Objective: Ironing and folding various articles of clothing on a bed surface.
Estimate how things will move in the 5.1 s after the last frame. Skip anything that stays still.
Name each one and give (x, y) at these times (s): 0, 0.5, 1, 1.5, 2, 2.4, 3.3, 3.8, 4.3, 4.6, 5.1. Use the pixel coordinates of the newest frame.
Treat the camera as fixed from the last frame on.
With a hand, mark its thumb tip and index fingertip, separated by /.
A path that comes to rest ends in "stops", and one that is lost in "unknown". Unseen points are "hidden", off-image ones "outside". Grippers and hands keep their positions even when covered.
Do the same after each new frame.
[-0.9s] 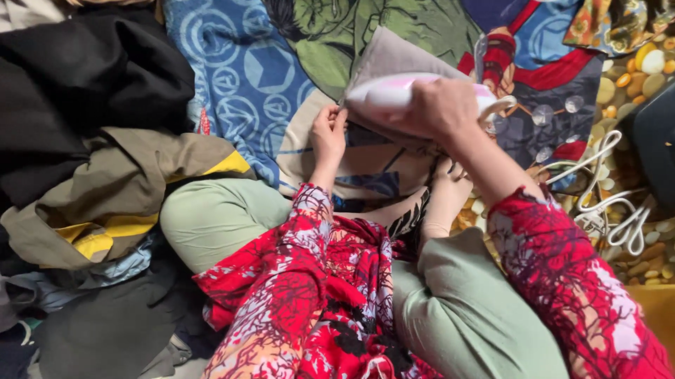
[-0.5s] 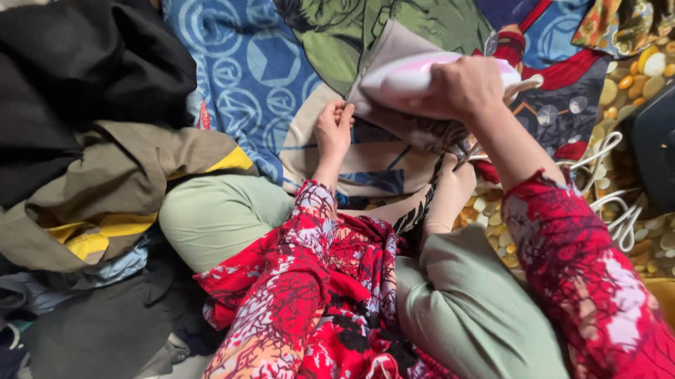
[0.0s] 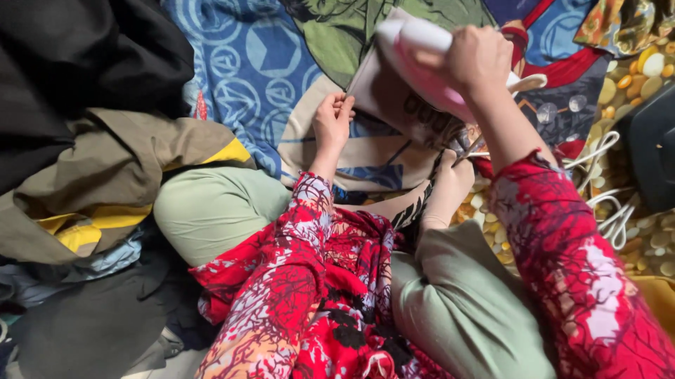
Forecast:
pink and white iron: (441, 67) (438, 66) (447, 59) (425, 103) (443, 74) (446, 63) (448, 46) (430, 96) (464, 66) (489, 51) (582, 61)
folded gray shirt with lettering: (409, 80) (409, 80) (409, 80) (409, 80) (409, 80) (409, 80) (409, 80) (409, 80) (409, 80) (409, 80) (424, 67)
left hand: (351, 98)/(347, 99) (352, 98)/(349, 98) (350, 98)/(347, 98) (349, 98)/(347, 96) (350, 97)/(347, 94) (350, 96)/(347, 94) (350, 95)/(348, 95) (351, 95)/(349, 93) (350, 95)/(348, 92) (349, 90)/(340, 88) (376, 71)/(352, 50)
right hand: (415, 60)/(458, 48) (414, 52)/(462, 50) (425, 31)/(473, 36) (397, 107)/(435, 89) (415, 77)/(455, 65) (426, 43)/(474, 41) (425, 27)/(470, 20) (405, 94)/(446, 83) (444, 57)/(487, 47) (489, 20)/(517, 32) (575, 84)/(604, 78)

